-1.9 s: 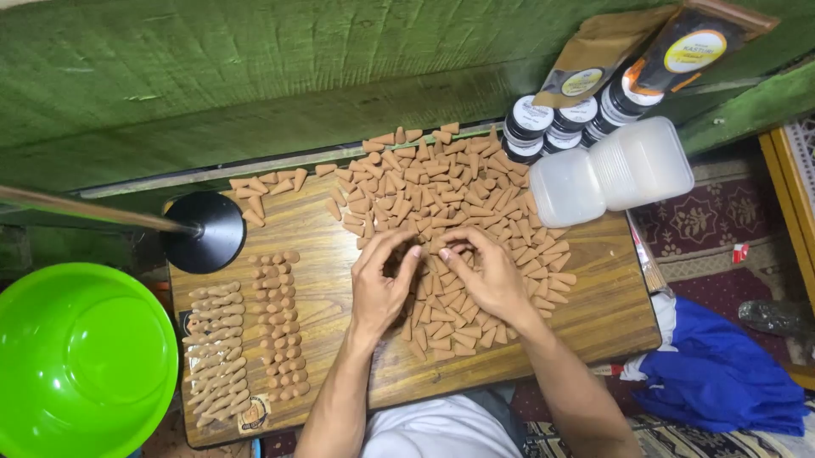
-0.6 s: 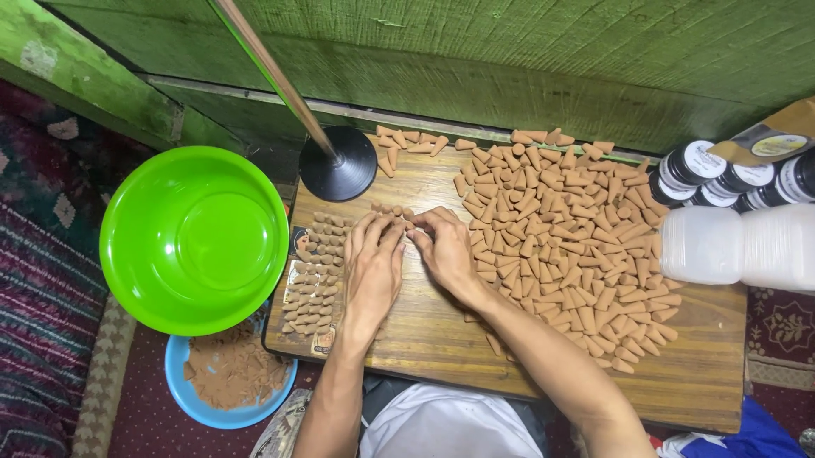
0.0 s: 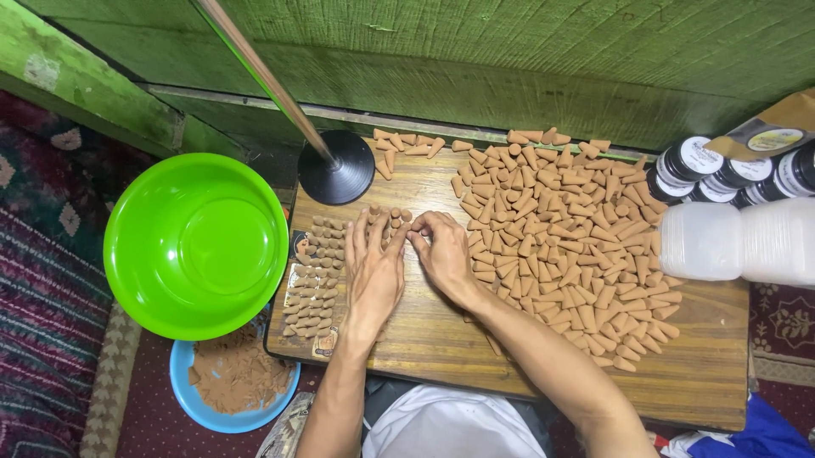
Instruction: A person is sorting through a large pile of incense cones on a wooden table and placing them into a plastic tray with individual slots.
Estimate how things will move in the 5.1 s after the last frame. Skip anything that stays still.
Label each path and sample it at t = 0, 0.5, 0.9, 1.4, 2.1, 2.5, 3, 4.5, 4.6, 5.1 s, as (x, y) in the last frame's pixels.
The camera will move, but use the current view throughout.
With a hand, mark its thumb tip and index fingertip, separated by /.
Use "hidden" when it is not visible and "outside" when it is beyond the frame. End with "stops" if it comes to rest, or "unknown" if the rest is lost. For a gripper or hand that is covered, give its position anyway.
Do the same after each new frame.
left hand: (400, 251)/(406, 233) (416, 250)/(425, 230) (506, 281)/(492, 239) (533, 288)/(506, 241) (502, 244)/(494, 216) (504, 242)/(484, 202) (500, 234)/(482, 204) (495, 196)/(483, 187) (502, 200)/(485, 185) (507, 197)/(500, 187)
right hand: (407, 240)/(412, 236) (438, 235)/(443, 227) (503, 286)/(523, 248) (518, 288)/(527, 247) (520, 235)/(521, 222) (512, 222)/(513, 214) (560, 220)/(558, 206) (564, 223)/(572, 219) (565, 223)/(572, 220) (590, 222)/(601, 222)

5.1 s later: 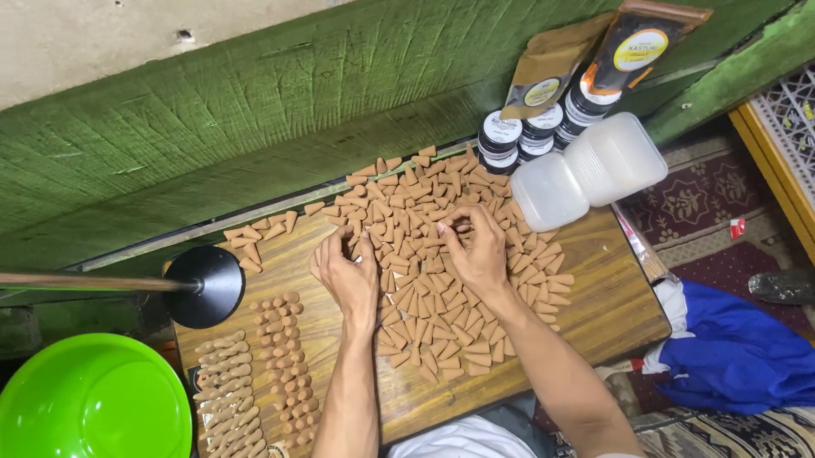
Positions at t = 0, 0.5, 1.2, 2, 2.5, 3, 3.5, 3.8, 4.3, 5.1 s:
brown incense cone: hidden hidden hidden (360, 266) (298, 320) stops
left hand: (365, 237)/(353, 232) (399, 239)/(400, 227) (388, 215)/(385, 206) (350, 271)/(348, 262) (298, 342)/(292, 332) (303, 346)/(291, 330) (301, 346)/(287, 333) (303, 347)/(287, 334) (305, 346)/(287, 332) (394, 262)/(368, 243)
right hand: (443, 225)/(452, 221) (443, 224)/(452, 220) (401, 209)/(399, 196) (360, 277)/(347, 251) (306, 330)/(296, 319) (305, 331)/(300, 322) (304, 333)/(304, 326) (303, 329)/(303, 322) (309, 322)/(308, 315) (401, 275)/(397, 252)

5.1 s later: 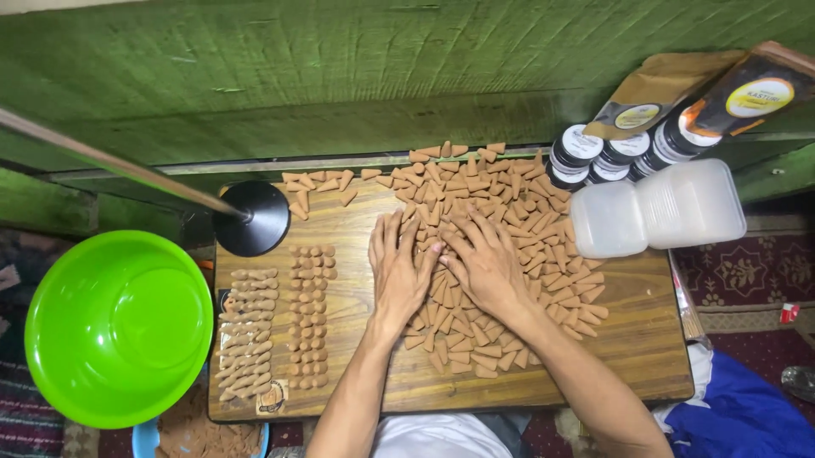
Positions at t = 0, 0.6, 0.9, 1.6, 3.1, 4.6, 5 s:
brown incense cone: hidden hidden hidden hidden hidden (363, 291) (339, 296)
left hand: (441, 246)/(420, 221) (423, 210)/(420, 206) (416, 214)/(418, 203) (450, 211)/(441, 194) (458, 222)/(464, 199) (355, 299)/(355, 292) (336, 310)/(332, 296)
right hand: (442, 260)/(444, 238) (471, 224)/(477, 207) (492, 212)/(493, 201) (471, 222)/(482, 203) (486, 195)/(484, 191) (361, 301)/(350, 286) (342, 302)/(337, 292)

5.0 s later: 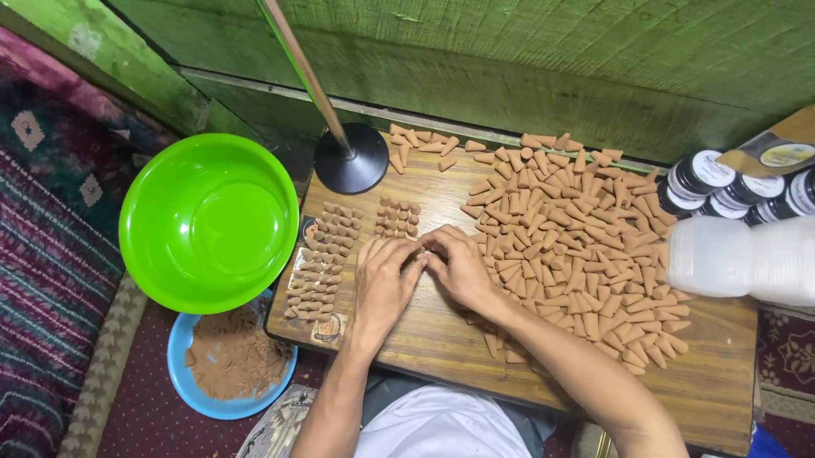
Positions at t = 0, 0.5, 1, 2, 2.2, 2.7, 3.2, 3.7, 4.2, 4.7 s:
left hand: (423, 262)/(423, 247) (417, 262)/(414, 247) (416, 263)/(411, 245) (487, 266)/(477, 220) (521, 262)/(502, 213) (525, 263)/(508, 213) (527, 266)/(510, 222) (541, 263)/(521, 212) (619, 246)/(604, 193) (600, 226)/(585, 196)
right hand: (420, 259)/(419, 248) (416, 255)/(419, 243) (416, 252)/(423, 250) (497, 241)/(502, 212) (515, 251)/(509, 229) (510, 252)/(504, 228) (515, 253)/(510, 232) (538, 245)/(536, 228) (598, 225)/(603, 210) (621, 227)/(613, 224)

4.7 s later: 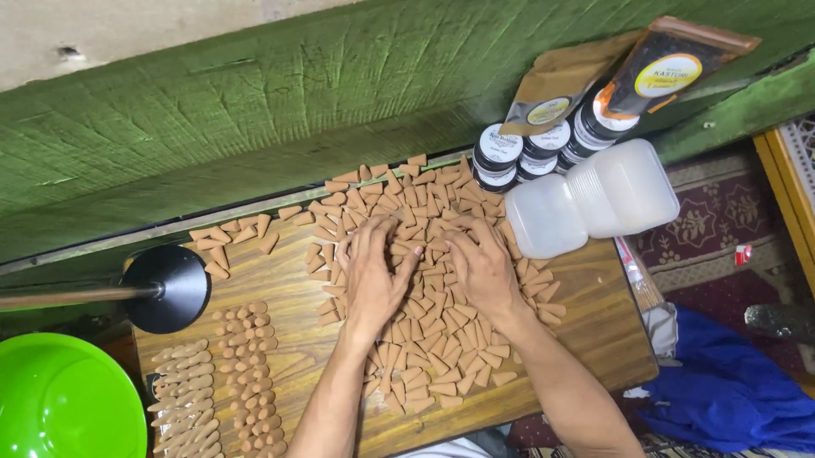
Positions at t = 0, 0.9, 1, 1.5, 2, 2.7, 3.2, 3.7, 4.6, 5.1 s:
brown incense cone: hidden hidden hidden hidden hidden (359, 306) (267, 379) (271, 362) stops
left hand: (424, 251)/(400, 225) (373, 237)/(362, 224) (380, 240)/(366, 222) (392, 245)/(389, 233) (411, 250)/(407, 233) (365, 317)/(353, 310) (280, 406)/(249, 387) (271, 403)/(258, 382) (274, 406)/(249, 375) (363, 456)/(352, 425)
right hand: (446, 240)/(440, 237) (453, 236)/(453, 230) (453, 235)/(453, 229) (446, 235)/(450, 219) (421, 260)/(417, 242) (361, 314)/(364, 289) (273, 388)/(260, 381) (283, 371)/(277, 364) (275, 370)/(275, 364) (349, 401)/(350, 377)

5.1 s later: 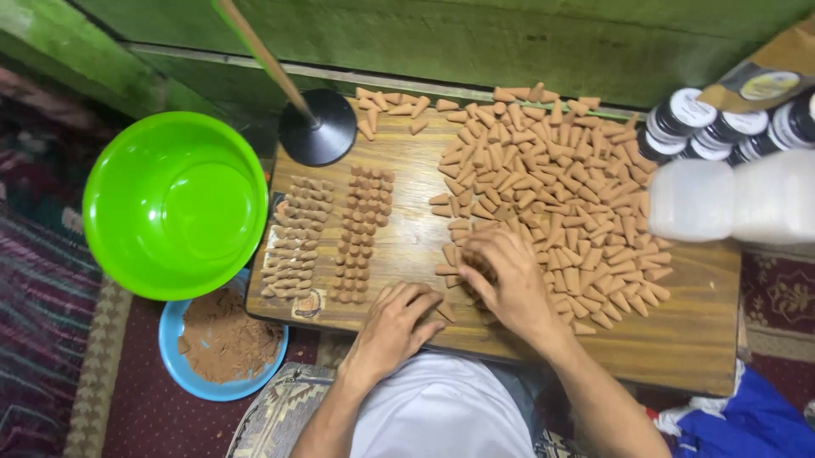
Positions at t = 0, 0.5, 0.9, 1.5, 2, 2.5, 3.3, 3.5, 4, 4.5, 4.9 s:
left hand: (445, 325)/(442, 297) (467, 302)/(461, 255) (492, 292)/(492, 239) (501, 279)/(467, 197) (521, 283)/(495, 203) (528, 287)/(501, 200) (533, 296)/(514, 218) (543, 292)/(525, 212) (550, 284)/(533, 212) (555, 278)/(545, 203) (556, 222)/(527, 156)
right hand: (459, 269)/(466, 251) (482, 321)/(509, 268) (488, 300)/(516, 246) (548, 296)/(598, 250) (548, 287)/(602, 242) (542, 284)/(595, 237) (531, 287)/(573, 238) (532, 277)/(574, 227) (531, 276)/(543, 222) (522, 263)/(541, 216) (533, 217)/(563, 172)

